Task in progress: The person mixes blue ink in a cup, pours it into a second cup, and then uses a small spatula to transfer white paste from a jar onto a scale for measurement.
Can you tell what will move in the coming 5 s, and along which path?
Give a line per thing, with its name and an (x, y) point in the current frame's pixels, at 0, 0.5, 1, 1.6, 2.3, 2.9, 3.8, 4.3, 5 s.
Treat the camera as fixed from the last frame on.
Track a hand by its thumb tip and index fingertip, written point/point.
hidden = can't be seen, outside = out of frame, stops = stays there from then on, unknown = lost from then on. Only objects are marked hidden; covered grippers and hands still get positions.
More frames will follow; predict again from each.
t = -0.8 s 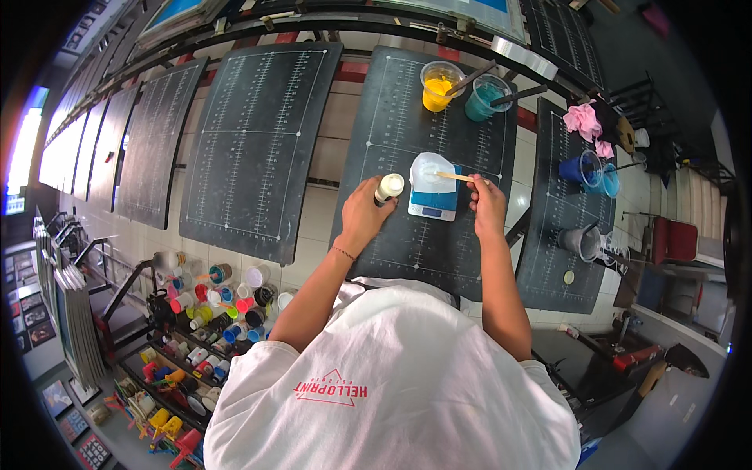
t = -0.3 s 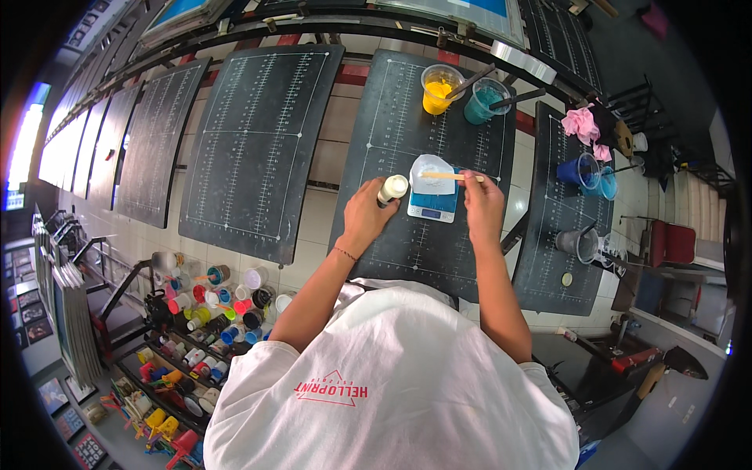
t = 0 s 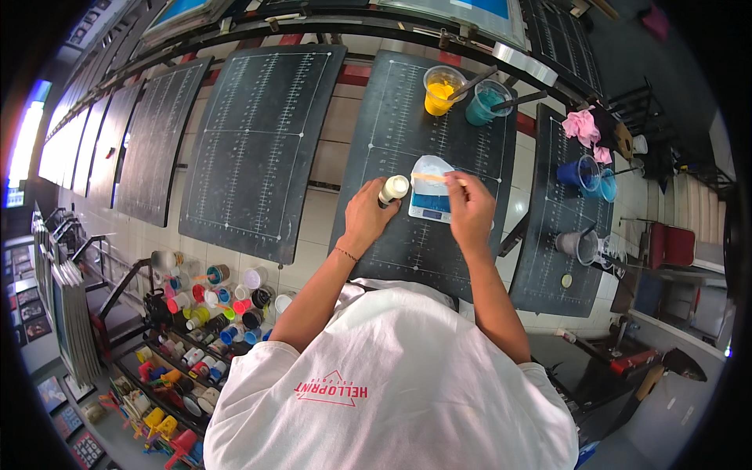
small wooden spatula: (439, 179) (463, 179) (457, 177) (452, 178) (443, 178) (462, 177) (428, 191) (459, 177) (432, 190)
right hand: (451, 177)/(451, 176) (475, 173)/(474, 177) (470, 173)/(469, 178) (464, 173)/(461, 178) (459, 175)/(452, 178) (478, 178)/(473, 177) (437, 185)/(433, 186) (472, 177)/(466, 177) (446, 186)/(445, 184)

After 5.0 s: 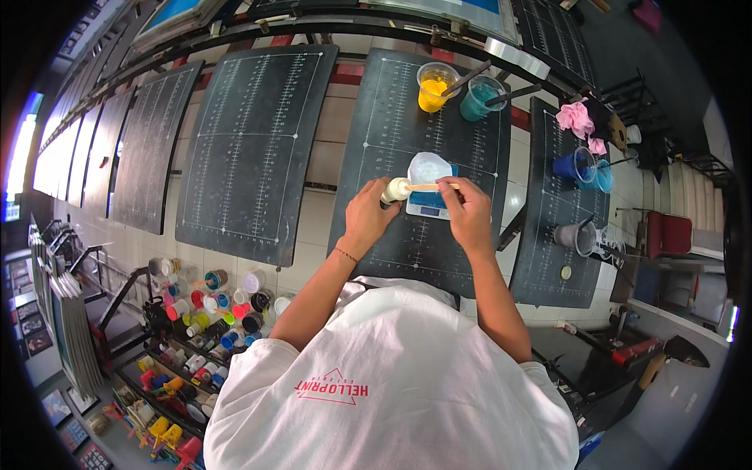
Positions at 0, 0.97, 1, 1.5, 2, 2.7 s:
small wooden spatula: (429, 187) (462, 172) (459, 172) (464, 173) (420, 190) (446, 179)
right hand: (443, 182)/(442, 181) (471, 171)/(467, 171) (467, 172)/(465, 171) (477, 175)/(474, 174) (428, 186)/(428, 184) (461, 176)/(453, 177)

